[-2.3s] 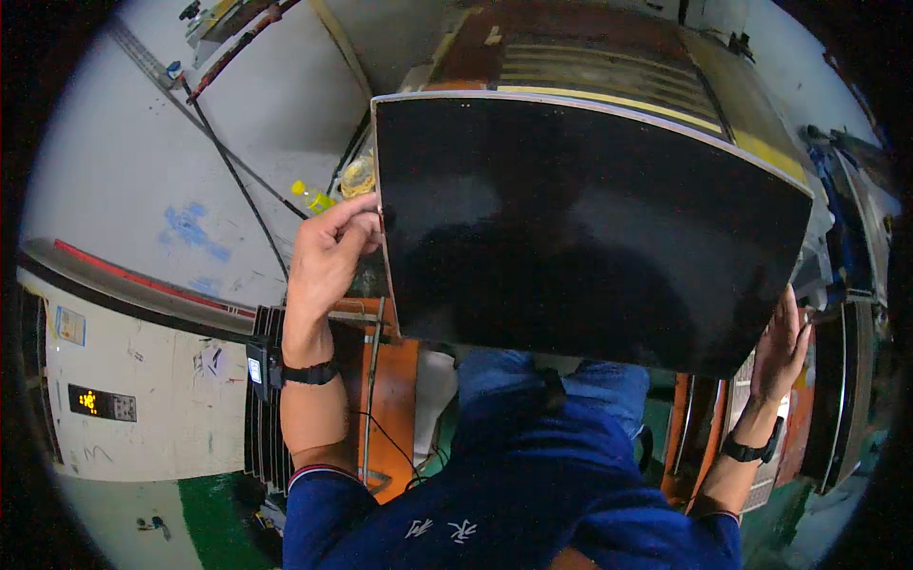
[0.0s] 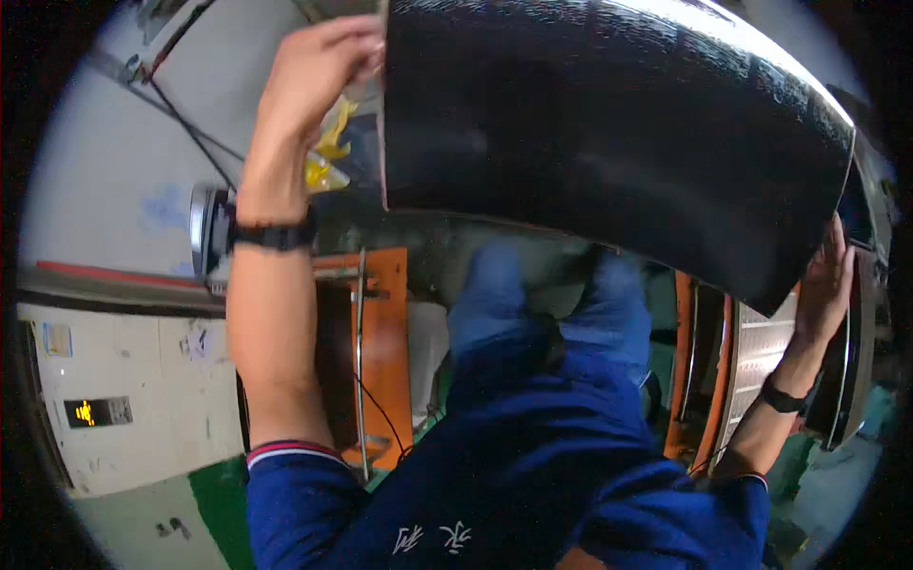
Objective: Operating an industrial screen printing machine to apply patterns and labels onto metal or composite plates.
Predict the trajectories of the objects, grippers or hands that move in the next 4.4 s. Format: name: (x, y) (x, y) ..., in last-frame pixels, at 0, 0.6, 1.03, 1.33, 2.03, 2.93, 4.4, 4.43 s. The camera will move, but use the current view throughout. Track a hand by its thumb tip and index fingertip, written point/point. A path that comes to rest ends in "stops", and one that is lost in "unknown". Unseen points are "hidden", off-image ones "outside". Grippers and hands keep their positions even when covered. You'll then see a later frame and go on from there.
glossy black rectangular plate: (613, 125) (573, 136) (560, 117) (556, 105) (498, 83) (225, 221) (221, 316) (221, 314)
left hand: (362, 43)/(379, 30) (241, 141)/(269, 100) (279, 200)/(264, 134) (288, 201)/(273, 138) (251, 223)/(246, 163) (177, 454)/(159, 409) (214, 485)/(199, 459) (214, 484)/(199, 459)
right hand: (850, 247)/(830, 211) (835, 273)/(808, 212) (825, 262)/(785, 217) (829, 269)/(795, 218) (817, 226)/(785, 178) (581, 33)/(516, 28) (440, 64)/(405, 69) (438, 65)/(404, 70)

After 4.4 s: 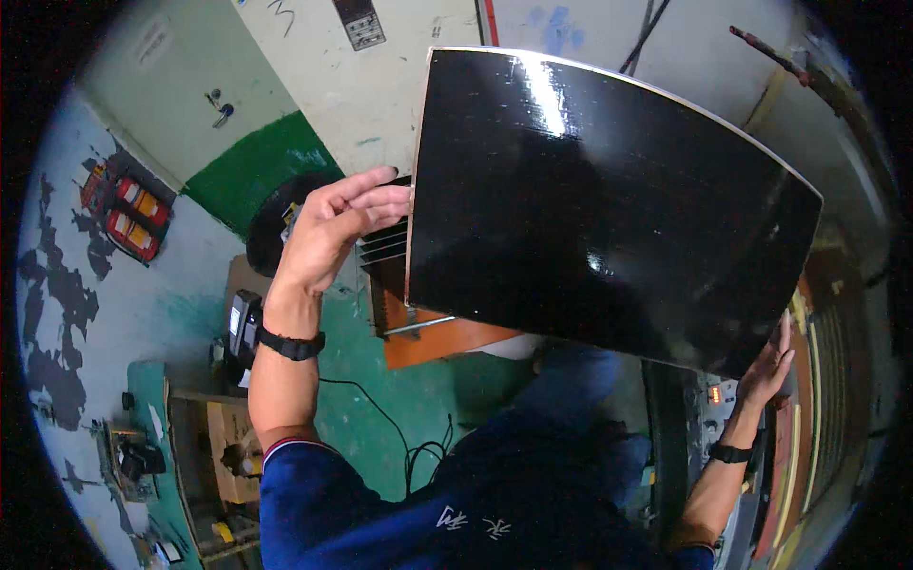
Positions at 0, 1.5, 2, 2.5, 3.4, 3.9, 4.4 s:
glossy black rectangular plate: (606, 207) (476, 259) (478, 248) (467, 259) hidden hidden hidden
left hand: (376, 210)/(392, 174) (357, 300)/(337, 275) (348, 298)/(330, 275) (344, 308)/(337, 284) (615, 304)/(620, 292) (652, 359)/(655, 352) (645, 359)/(645, 352)
right hand: (795, 349)/(785, 309) (605, 260)/(607, 225) (598, 243)/(591, 209) (568, 249)/(572, 211) (707, 506)/(703, 491) (714, 490)/(709, 474) (716, 489)/(710, 476)

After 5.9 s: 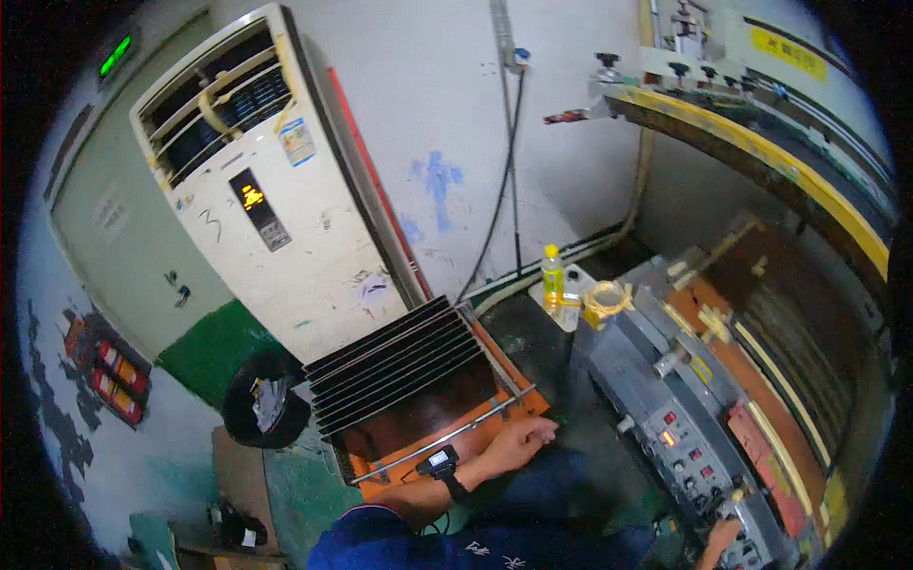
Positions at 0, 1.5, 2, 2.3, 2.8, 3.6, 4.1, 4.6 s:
left hand: (542, 438)/(554, 426) (237, 93)/(240, 86) (229, 82)/(229, 77) (250, 128)/(252, 116) (256, 127)/(259, 123) (466, 97)/(478, 83) (696, 64)/(703, 72) (693, 63)/(696, 72)
right hand: (722, 522)/(728, 520) (729, 439)/(735, 440) (728, 440)/(735, 442) (729, 438)/(736, 441) (731, 446)/(738, 449) (702, 529)/(701, 538) (711, 520)/(696, 521) (710, 520)/(696, 520)

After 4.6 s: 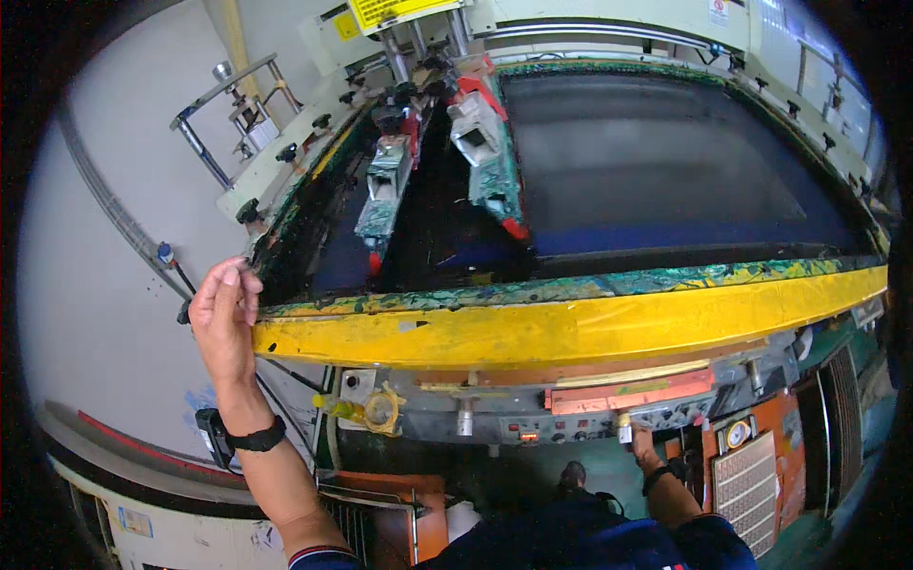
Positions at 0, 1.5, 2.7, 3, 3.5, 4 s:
left hand: (228, 269)/(242, 260) (218, 275)/(225, 258) (196, 263)/(204, 251) (190, 262)/(200, 253) (188, 266)/(197, 248) (187, 258)/(195, 242)
right hand: (631, 418)/(622, 428) (627, 420)/(618, 432) (622, 419)/(612, 433) (649, 428)/(635, 441) (676, 419)/(659, 430) (669, 412)/(649, 424)

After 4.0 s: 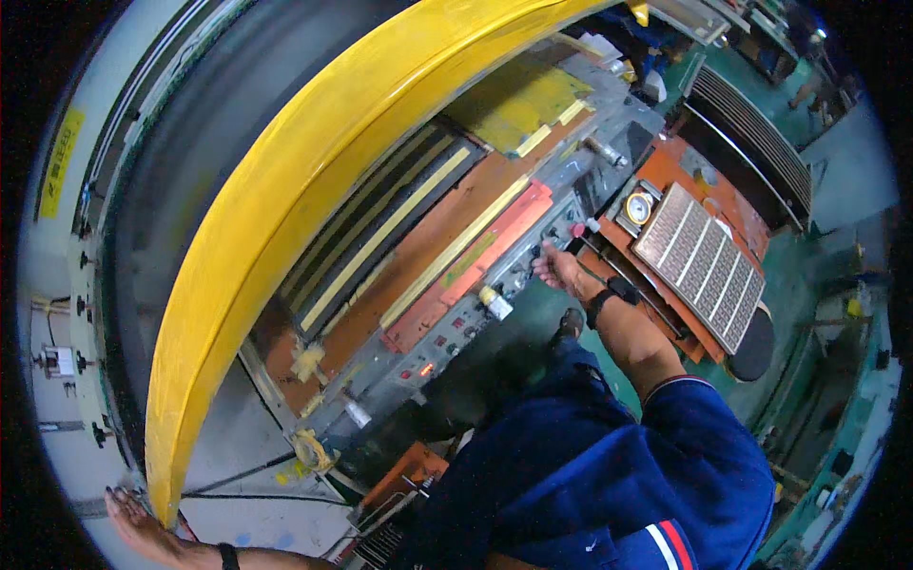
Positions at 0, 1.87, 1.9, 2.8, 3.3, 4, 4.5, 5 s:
left hand: (110, 507)/(105, 489) (380, 440)/(368, 414) (383, 439)/(371, 414) (402, 436)/(391, 412) (475, 380)/(473, 356) (709, 263)/(710, 260) (733, 317)/(729, 317) (772, 418)/(767, 417)
right hand: (545, 241)/(535, 265) (559, 230)/(552, 250) (559, 230)/(550, 250) (529, 251)/(534, 266) (591, 283)/(593, 298) (732, 305)/(726, 312) (708, 467)/(700, 466) (746, 500)/(741, 498)

